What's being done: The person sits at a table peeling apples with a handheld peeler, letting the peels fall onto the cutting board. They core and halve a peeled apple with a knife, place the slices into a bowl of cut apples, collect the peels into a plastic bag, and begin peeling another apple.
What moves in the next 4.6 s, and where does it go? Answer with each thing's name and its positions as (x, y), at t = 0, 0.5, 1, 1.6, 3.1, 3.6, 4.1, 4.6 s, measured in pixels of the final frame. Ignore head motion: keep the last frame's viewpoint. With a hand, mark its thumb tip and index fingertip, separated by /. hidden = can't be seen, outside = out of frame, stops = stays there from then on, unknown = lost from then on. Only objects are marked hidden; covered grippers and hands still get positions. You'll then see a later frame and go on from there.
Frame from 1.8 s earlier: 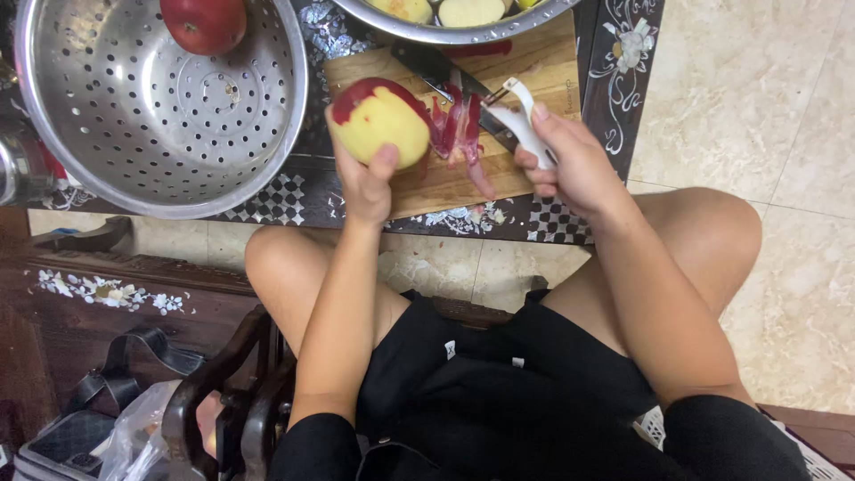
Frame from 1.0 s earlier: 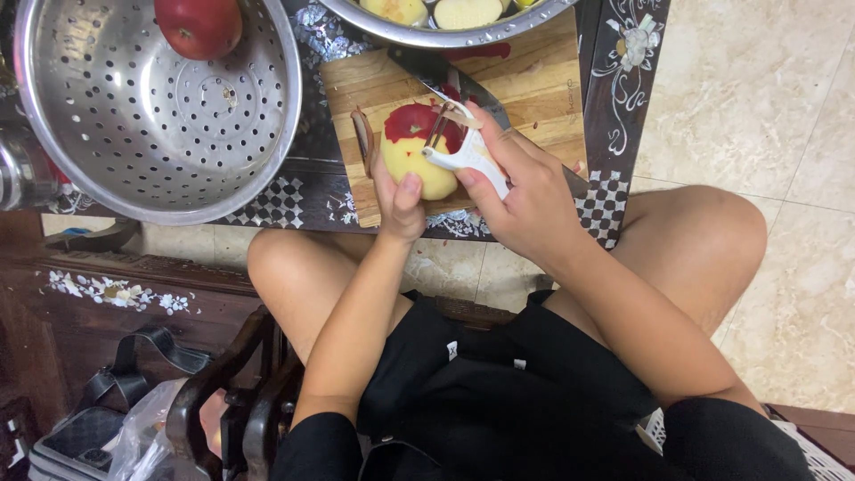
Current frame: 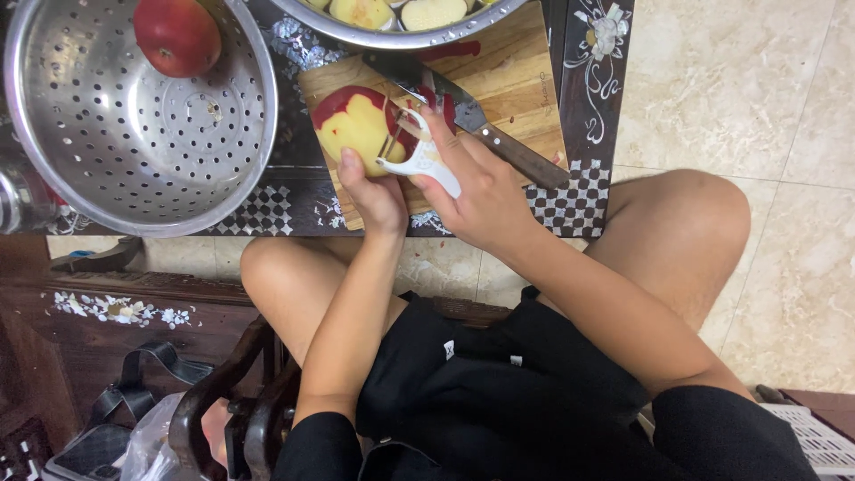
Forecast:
partly peeled apple: (358, 130) (347, 123) (383, 146) (375, 160) (372, 138) (351, 138) (395, 159) (388, 150)
white handheld peeler: (419, 150) (422, 162) (484, 130) (483, 136) (436, 160) (454, 140) (432, 157) (430, 163)
left hand: (343, 152)/(359, 118) (318, 144)/(344, 106) (359, 161)/(375, 112) (340, 188)/(382, 127) (348, 150)/(371, 110) (294, 144)/(361, 111) (369, 167)/(337, 112) (363, 158)/(339, 112)
right hand: (417, 180)/(431, 108) (418, 192)/(429, 122) (504, 105)/(448, 137) (499, 109)/(441, 150) (437, 184)/(447, 121) (472, 122)/(429, 153) (433, 178)/(446, 125) (429, 187)/(443, 124)

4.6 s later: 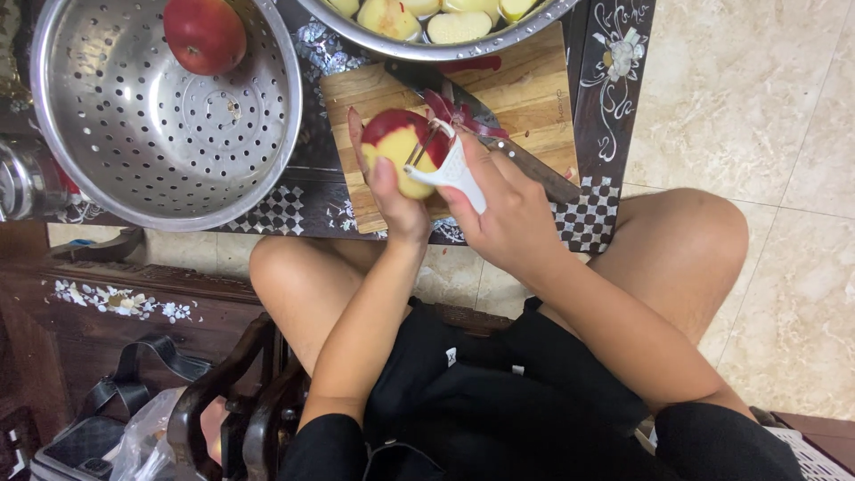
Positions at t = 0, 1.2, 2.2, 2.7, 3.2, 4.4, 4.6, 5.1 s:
partly peeled apple: (403, 152) (417, 161) (379, 143) (395, 157) (365, 130) (410, 163) stops
white handheld peeler: (448, 167) (463, 155) (489, 134) (444, 168) (463, 172) (454, 158) stops
left hand: (380, 159)/(356, 113) (388, 169)/(356, 110) (333, 150)/(366, 109) (350, 159)/(357, 111) (316, 144)/(349, 95) (390, 178)/(355, 111) (390, 175)/(358, 110) (375, 167)/(357, 116)
right hand: (445, 191)/(463, 129) (464, 180)/(474, 130) (498, 153)/(481, 121) (439, 198)/(452, 130) (454, 195)/(472, 140) (451, 186)/(463, 109) (451, 185)/(464, 111) (452, 189)/(466, 117)

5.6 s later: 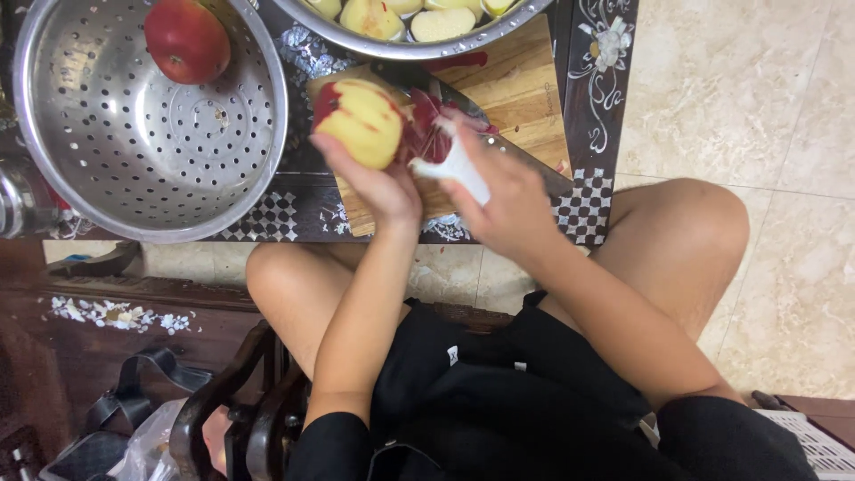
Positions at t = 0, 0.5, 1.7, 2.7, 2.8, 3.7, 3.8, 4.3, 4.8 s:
partly peeled apple: (359, 123) (393, 150) (388, 144) (353, 143) (363, 149) (378, 148) (370, 151) (367, 161) (342, 145)
white handheld peeler: (452, 162) (453, 145) (454, 164) (461, 162) (473, 155) (478, 131) (506, 132) (500, 129) (487, 145)
left hand: (314, 144)/(341, 95) (375, 178)/(344, 108) (370, 158)/(345, 109) (325, 166)/(335, 118) (332, 173)/(343, 117) (333, 159)/(360, 112) (314, 157)/(362, 113) (311, 164)/(357, 119) (310, 173)/(343, 117)
right hand: (447, 186)/(463, 122) (447, 172)/(451, 97) (445, 193)/(453, 111) (454, 187)/(457, 120) (469, 178)/(470, 112) (489, 148)/(478, 121) (524, 115)/(498, 150) (522, 102)/(472, 123) (507, 118)/(446, 154)

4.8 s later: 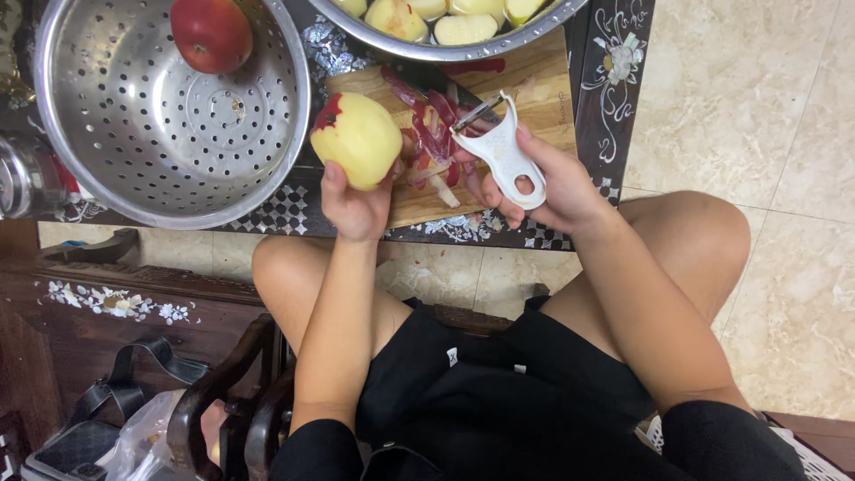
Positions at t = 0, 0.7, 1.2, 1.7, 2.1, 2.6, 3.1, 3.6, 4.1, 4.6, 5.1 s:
partly peeled apple: (357, 140) (393, 155) (399, 161) (364, 139) (372, 139) (427, 180) (432, 170) (388, 136) (427, 150) stops
white handheld peeler: (501, 147) (467, 146) (455, 157) (435, 192) (475, 132) (503, 147) (484, 162) (495, 158) (476, 143) (482, 146) (488, 139)
left hand: (324, 165)/(358, 112) (381, 184)/(393, 116) (388, 202)/(393, 142) (351, 171)/(378, 136) (327, 157)/(376, 128) (445, 199)/(403, 155) (458, 189)/(410, 146) (425, 159)/(353, 109) (450, 180)/(407, 125) (447, 188)/(406, 121) (452, 188)/(412, 122)
right hand: (522, 121)/(460, 154) (473, 166)/(457, 131) (451, 179)/(451, 132) (430, 211)/(434, 155) (468, 152)/(460, 107) (497, 169)/(498, 109) (477, 186)/(482, 129) (491, 179)/(496, 127) (468, 170)/(474, 102) (475, 170)/(478, 112) (486, 164)/(478, 109)

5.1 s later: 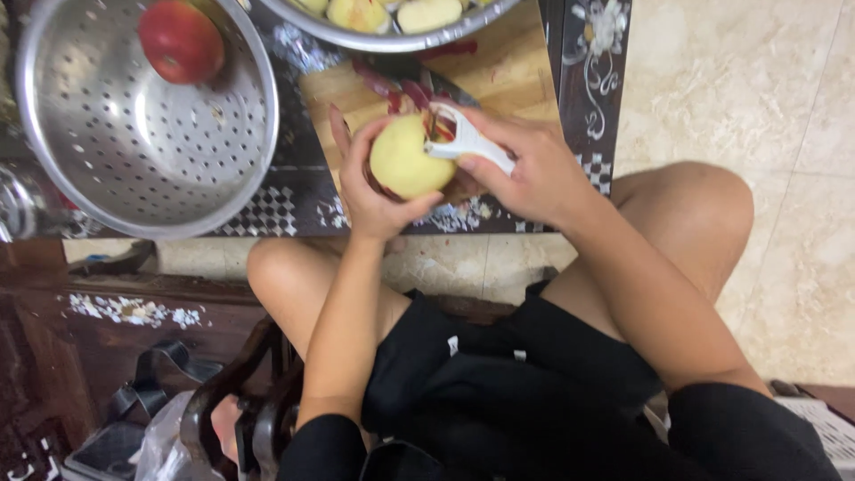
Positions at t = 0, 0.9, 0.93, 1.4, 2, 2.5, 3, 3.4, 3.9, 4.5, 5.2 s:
partly peeled apple: (413, 156) (355, 155) (354, 156) (381, 186) (318, 153) (393, 158) (442, 163) (386, 159) (407, 169) (386, 156) (411, 192)
white handheld peeler: (466, 138) (490, 144) (491, 139) (447, 179) (445, 173) (488, 135) (485, 152) (462, 142) (460, 166) (447, 168) (461, 183)
left hand: (438, 188)/(393, 125) (308, 174)/(353, 119) (309, 175)/(354, 120) (344, 208)/(342, 112) (293, 192)/(308, 124) (420, 182)/(368, 125) (476, 201)/(410, 126) (371, 191)/(369, 114) (434, 201)/(400, 129) (413, 183)/(371, 120) (380, 200)/(405, 115)
right hand: (466, 164)/(454, 108) (487, 171)/(482, 100) (486, 167)/(482, 99) (446, 202)/(441, 143) (439, 199)/(445, 149) (502, 130)/(466, 142) (487, 136)/(431, 141) (470, 162)/(458, 131) (456, 195)/(455, 119) (445, 200)/(448, 126) (469, 211)/(440, 143)

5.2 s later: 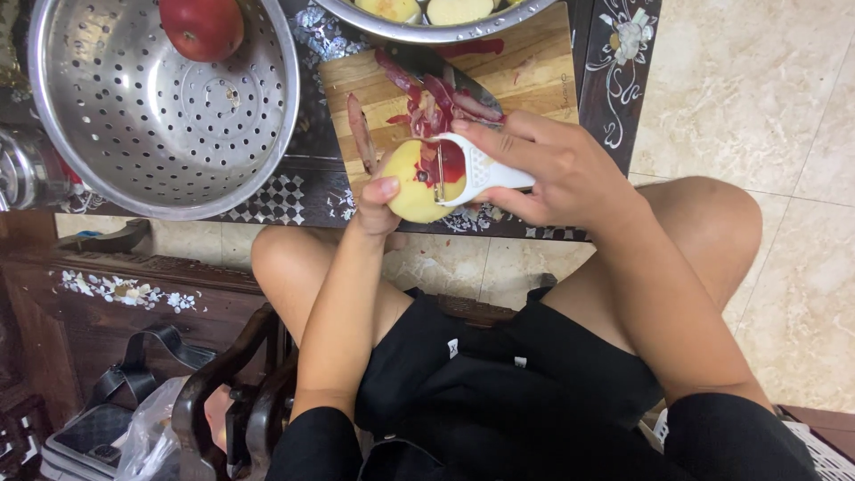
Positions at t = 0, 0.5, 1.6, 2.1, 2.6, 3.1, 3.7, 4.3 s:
partly peeled apple: (423, 179) (429, 193) (412, 156) (419, 146) (374, 117) (409, 130) (419, 129) (367, 113)
white handheld peeler: (478, 170) (484, 180) (470, 145) (468, 138) (471, 149) (479, 119) (466, 123) (470, 136)
left hand: (394, 183)/(422, 102) (397, 186)/(429, 84) (433, 189)/(405, 117) (442, 176)/(409, 105) (395, 151)/(363, 82) (438, 158)/(388, 94) (449, 154)/(398, 94) (382, 152)/(356, 85)
right hand: (483, 199)/(461, 127) (486, 212)/(467, 139) (463, 171)/(464, 98) (460, 161)/(467, 94) (466, 172)/(469, 109) (471, 139)/(480, 80) (459, 147)/(468, 87) (464, 160)/(470, 108)

